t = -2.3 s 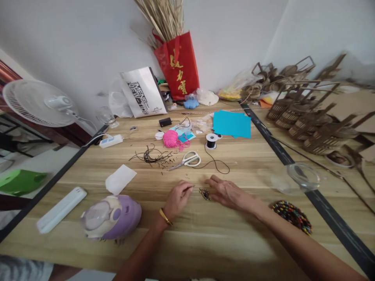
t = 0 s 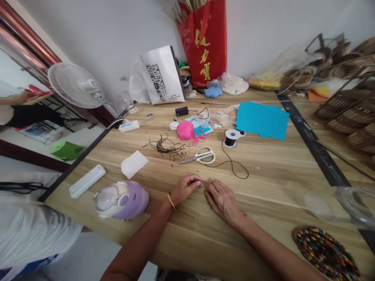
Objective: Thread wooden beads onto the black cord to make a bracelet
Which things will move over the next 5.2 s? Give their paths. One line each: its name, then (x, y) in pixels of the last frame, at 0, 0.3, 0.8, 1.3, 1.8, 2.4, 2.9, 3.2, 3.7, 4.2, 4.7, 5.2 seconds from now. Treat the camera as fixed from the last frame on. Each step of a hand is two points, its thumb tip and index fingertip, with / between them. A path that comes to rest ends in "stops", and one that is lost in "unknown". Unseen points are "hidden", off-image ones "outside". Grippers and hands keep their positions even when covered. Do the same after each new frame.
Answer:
white-handled scissors: (200, 156) (200, 156) (200, 156) (200, 156) (200, 156) (200, 156) (200, 156) (195, 157) (190, 163) stops
left hand: (202, 183)/(205, 182) (203, 182)/(205, 182) (202, 185)/(207, 184) (202, 186)/(207, 186) (201, 185)/(206, 185) (200, 186)/(202, 182) (201, 180)/(195, 188) (198, 178)/(198, 186) (202, 187)/(202, 190) (196, 185)/(198, 185) (189, 180)/(195, 177) (194, 177)/(199, 175)
right hand: (207, 191)/(208, 195) (207, 191)/(207, 194) (206, 193)/(207, 195) (206, 193)/(207, 195) (207, 192)/(208, 196) (206, 194)/(208, 197) (211, 174)/(207, 173) (202, 157)/(200, 157) (199, 164)/(196, 162) (192, 166)/(194, 165) (214, 164)/(210, 165) (222, 163)/(217, 164)

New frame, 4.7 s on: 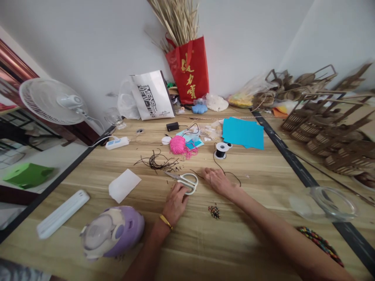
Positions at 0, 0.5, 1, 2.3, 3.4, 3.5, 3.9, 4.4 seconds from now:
bundle of multicolored bead bracelets: (319, 244) (319, 244) (319, 244) (319, 244) (319, 244) (316, 249) (315, 250) (311, 259)
left hand: (187, 197)/(193, 193) (191, 193)/(196, 190) (195, 189)/(195, 193) (212, 217)/(227, 208) (218, 225)/(228, 214) (219, 225)/(227, 214) (220, 228)/(228, 214) (219, 223)/(228, 212)
right hand: (209, 177)/(205, 179) (216, 175)/(212, 176) (219, 182)/(214, 183) (308, 212)/(340, 190) (311, 233)/(323, 216) (308, 240)/(320, 224) (318, 248)/(311, 231) (319, 262)/(304, 241)

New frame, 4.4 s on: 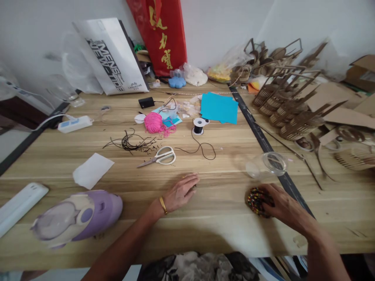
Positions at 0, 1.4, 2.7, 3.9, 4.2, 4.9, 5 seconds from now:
black cord: (203, 147) (203, 147) (202, 147) (191, 153) (191, 160) (184, 160) (184, 160)
left hand: (195, 190)/(202, 180) (192, 195)/(193, 176) (194, 163)/(195, 163) (186, 170)/(185, 173) (187, 179)/(184, 181) (182, 156)/(189, 164) (183, 158)/(188, 166)
right hand: (264, 202)/(257, 191) (190, 200)/(189, 175) (212, 146)/(211, 145) (207, 159)/(200, 151) (196, 164)/(188, 159) (192, 160)/(182, 156) (193, 160)/(182, 156)

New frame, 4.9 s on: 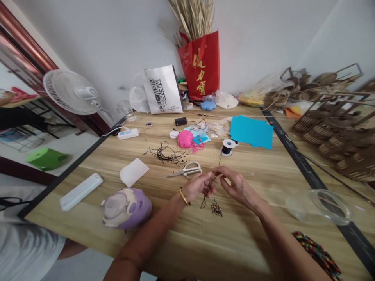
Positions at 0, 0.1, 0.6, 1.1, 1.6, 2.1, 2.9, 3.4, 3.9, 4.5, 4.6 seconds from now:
black cord: (213, 178) (213, 178) (217, 177) (214, 183) (214, 183) (215, 182) (219, 176) stops
left hand: (212, 173)/(217, 183) (213, 176)/(216, 184) (206, 183)/(205, 189) (200, 187)/(197, 193) (203, 187)/(200, 191) (204, 192)/(205, 194) (210, 189)/(213, 190) (207, 194)/(210, 195) (209, 196)/(209, 199) (211, 204)/(214, 203) (209, 203)/(214, 200)
right hand: (222, 179)/(212, 173) (223, 179)/(212, 173) (227, 176)/(224, 176) (223, 183)/(215, 172) (217, 183)/(216, 185) (219, 189)/(210, 181) (216, 189)/(212, 188) (223, 195)/(221, 198) (218, 199)/(215, 202) stops

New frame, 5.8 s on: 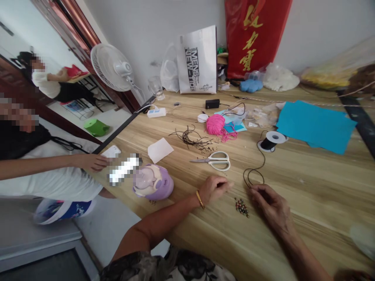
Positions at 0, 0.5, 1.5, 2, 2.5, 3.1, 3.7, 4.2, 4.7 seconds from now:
left hand: (234, 186)/(224, 193) (230, 179)/(221, 187) (246, 213)/(260, 210) (248, 209)/(259, 205) (246, 208)/(256, 203) (242, 197)/(248, 193) (247, 204)/(258, 201) (249, 216)/(268, 213) (248, 218)/(266, 218)
right hand: (252, 192)/(250, 190) (254, 189)/(251, 189) (302, 249)/(312, 226) outside outside outside (345, 280)/(356, 267) outside outside/(353, 274)

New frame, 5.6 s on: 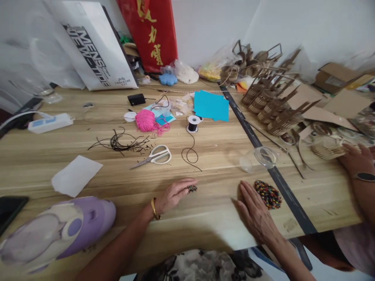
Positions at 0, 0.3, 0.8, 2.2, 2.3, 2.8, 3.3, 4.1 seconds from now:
black cord: (189, 155) (189, 155) (189, 155) (189, 155) (189, 155) (189, 155) (187, 153) (189, 135)
left hand: (189, 190)/(199, 183) (186, 187)/(193, 179) (186, 187)/(190, 183) (186, 190)/(188, 190) (185, 190)/(188, 190) (186, 184)/(194, 179) (193, 198)/(203, 185) (194, 199)/(203, 185)
right hand: (239, 203)/(241, 185) (222, 199)/(220, 182) (242, 200)/(253, 184) (191, 190)/(188, 189) (191, 191)/(188, 189) (194, 181)/(196, 181) (196, 161)/(190, 158) (183, 146)/(179, 145)

